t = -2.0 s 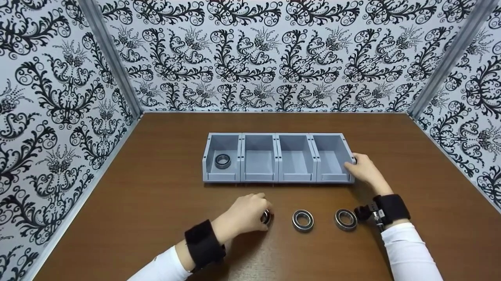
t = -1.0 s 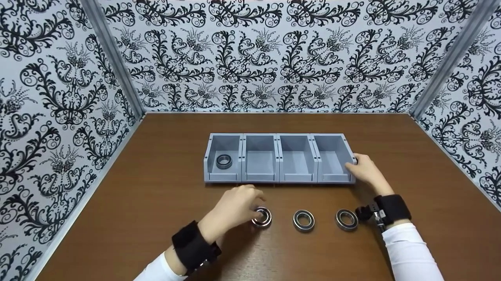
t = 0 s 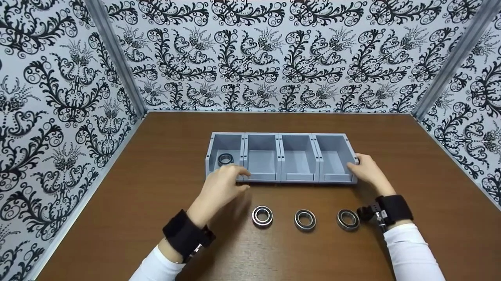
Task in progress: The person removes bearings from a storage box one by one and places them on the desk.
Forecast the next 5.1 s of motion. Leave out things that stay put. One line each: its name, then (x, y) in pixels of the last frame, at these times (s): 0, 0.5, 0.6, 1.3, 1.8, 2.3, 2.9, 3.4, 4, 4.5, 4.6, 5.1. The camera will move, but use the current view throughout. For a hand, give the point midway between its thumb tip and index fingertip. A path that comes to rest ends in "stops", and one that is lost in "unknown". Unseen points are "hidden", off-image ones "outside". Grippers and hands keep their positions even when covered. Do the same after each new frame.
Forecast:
left hand: (251, 183) (243, 174) (242, 171) (238, 164) (234, 161) stops

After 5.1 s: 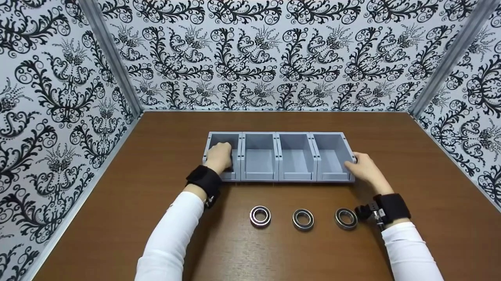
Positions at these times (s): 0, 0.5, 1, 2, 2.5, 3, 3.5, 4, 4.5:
dark metal ball bearing: (226, 158) (226, 158) (226, 157) (227, 154) (227, 151) (227, 150) stops

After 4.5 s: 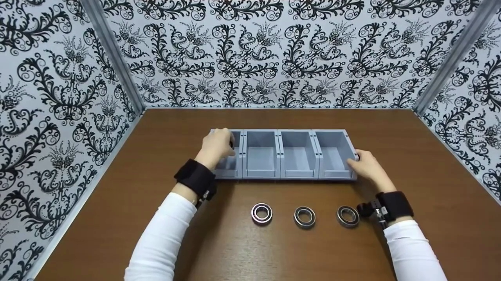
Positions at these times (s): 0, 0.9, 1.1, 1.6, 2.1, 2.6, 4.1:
dark metal ball bearing: (229, 144) (227, 147) (226, 148) (225, 152) (224, 155) (224, 158) (222, 173)
left hand: (234, 149) (233, 152) (232, 153) (229, 156) (229, 160) (231, 163) (228, 179)

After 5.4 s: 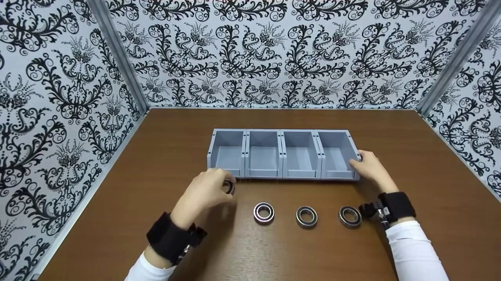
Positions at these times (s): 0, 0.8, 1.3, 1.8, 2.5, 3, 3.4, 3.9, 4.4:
dark metal ball bearing: (227, 187) (225, 197) (224, 203) (223, 206) (221, 208) stops
left hand: (233, 193) (231, 202) (229, 209) (228, 213) (225, 215) (226, 218) stops

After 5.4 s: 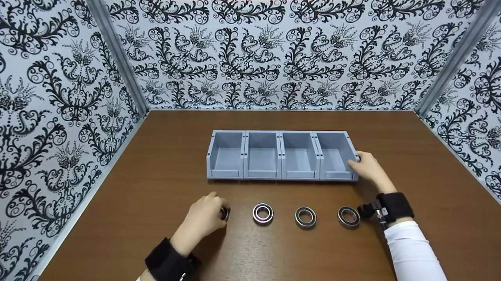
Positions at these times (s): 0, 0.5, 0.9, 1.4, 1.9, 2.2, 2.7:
left hand: (225, 221) (227, 221) (228, 221) (228, 217) (229, 198) (230, 185) (232, 168)
right hand: (351, 161) (351, 161) (351, 160) (350, 156) (352, 149) (351, 145) (348, 139)

